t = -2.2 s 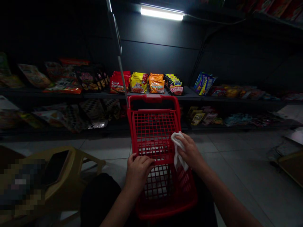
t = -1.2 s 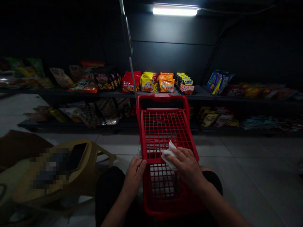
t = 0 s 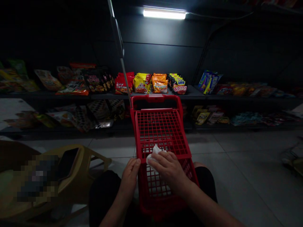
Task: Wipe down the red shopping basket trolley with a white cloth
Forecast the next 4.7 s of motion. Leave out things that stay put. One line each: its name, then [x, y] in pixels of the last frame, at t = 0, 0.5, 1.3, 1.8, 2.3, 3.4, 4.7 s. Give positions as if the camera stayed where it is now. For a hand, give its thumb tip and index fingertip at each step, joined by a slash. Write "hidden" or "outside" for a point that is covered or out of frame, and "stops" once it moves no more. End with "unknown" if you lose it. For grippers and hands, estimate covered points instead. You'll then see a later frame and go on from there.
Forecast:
white cloth: [154, 156] [175, 155] [175, 113] [176, 146] [146, 152] [136, 128] [175, 117]
left hand: [140, 160]/[144, 163] [150, 163]/[147, 150] [159, 160]/[162, 157] [160, 160]/[163, 158] unknown
right hand: [156, 168]/[149, 161] [176, 158]/[170, 154] [176, 113]/[173, 107] [179, 148]/[177, 138] [150, 150]/[142, 147] [137, 131]/[136, 130] [174, 117]/[174, 115]

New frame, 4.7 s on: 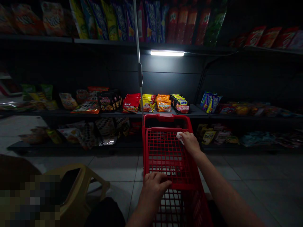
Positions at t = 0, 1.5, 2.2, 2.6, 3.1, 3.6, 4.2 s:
white cloth: [180, 137] hidden [175, 180] [173, 143] [147, 151] [165, 133] [149, 132]
left hand: [169, 186]/[172, 182] [164, 190]/[169, 185] [163, 189]/[168, 186] [164, 189]/[168, 186] [163, 191]/[167, 186] [166, 187]/[168, 184] [168, 185]/[170, 181]

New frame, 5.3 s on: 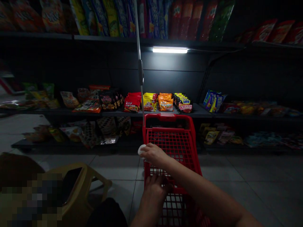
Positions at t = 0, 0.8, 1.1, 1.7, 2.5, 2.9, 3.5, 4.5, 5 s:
red shopping basket trolley: [171, 181] [172, 181] [169, 177] [170, 179] [171, 181] [170, 180] [167, 175] [159, 161] [159, 156]
white cloth: hidden [150, 127] [147, 138] [183, 142] [191, 142] [195, 176] [184, 163] [184, 172] [158, 201]
left hand: [169, 189]/[171, 187] [170, 191]/[172, 187] [168, 190]/[168, 186] [170, 192]/[172, 189] [166, 191]/[172, 188] [166, 192]/[172, 188] [156, 179]/[162, 171] [138, 159]/[134, 153] [144, 157]/[138, 148]

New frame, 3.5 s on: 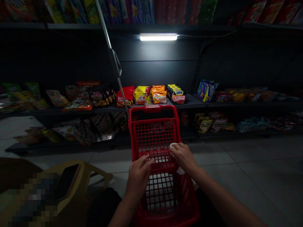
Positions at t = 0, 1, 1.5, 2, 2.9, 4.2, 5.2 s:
red shopping basket trolley: [159, 163] [152, 151] [152, 147] [151, 147] [148, 153] [151, 148] [161, 142]
white cloth: [175, 151] [175, 159] [150, 186] [179, 175] [166, 190] [175, 141] [161, 176]
left hand: [148, 168]/[153, 160] [131, 151]/[128, 146] [137, 149]/[131, 142] [134, 149]/[129, 142] [129, 154]/[125, 145] [156, 181]/[158, 169] [156, 167]/[158, 171]
right hand: [172, 154]/[170, 153] [178, 160]/[171, 155] [147, 200]/[139, 192] [171, 185]/[164, 184] [168, 184]/[161, 179] [177, 138]/[176, 134] [162, 178]/[162, 175]

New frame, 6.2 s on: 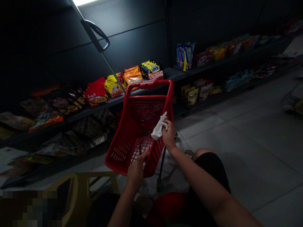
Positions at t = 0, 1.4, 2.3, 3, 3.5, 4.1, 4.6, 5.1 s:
white cloth: [160, 127] [165, 110] [166, 118] [156, 144] [164, 123] [148, 172] [150, 176] [148, 183]
right hand: [163, 129]/[162, 124] [167, 112]/[166, 106] [164, 120]/[166, 114] [156, 149]/[155, 145] [165, 127]/[168, 119] [148, 180]/[143, 179] [148, 185]/[145, 184] unknown

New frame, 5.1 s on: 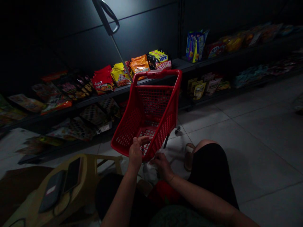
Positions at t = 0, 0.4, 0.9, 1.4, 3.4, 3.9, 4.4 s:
white cloth: [152, 166] [151, 170] [152, 168] [169, 124] [174, 116] [171, 124] hidden
left hand: [135, 139]/[148, 139] [137, 139]/[150, 140] [138, 139]/[150, 140] [142, 138]/[152, 140] [148, 140]/[153, 139] stops

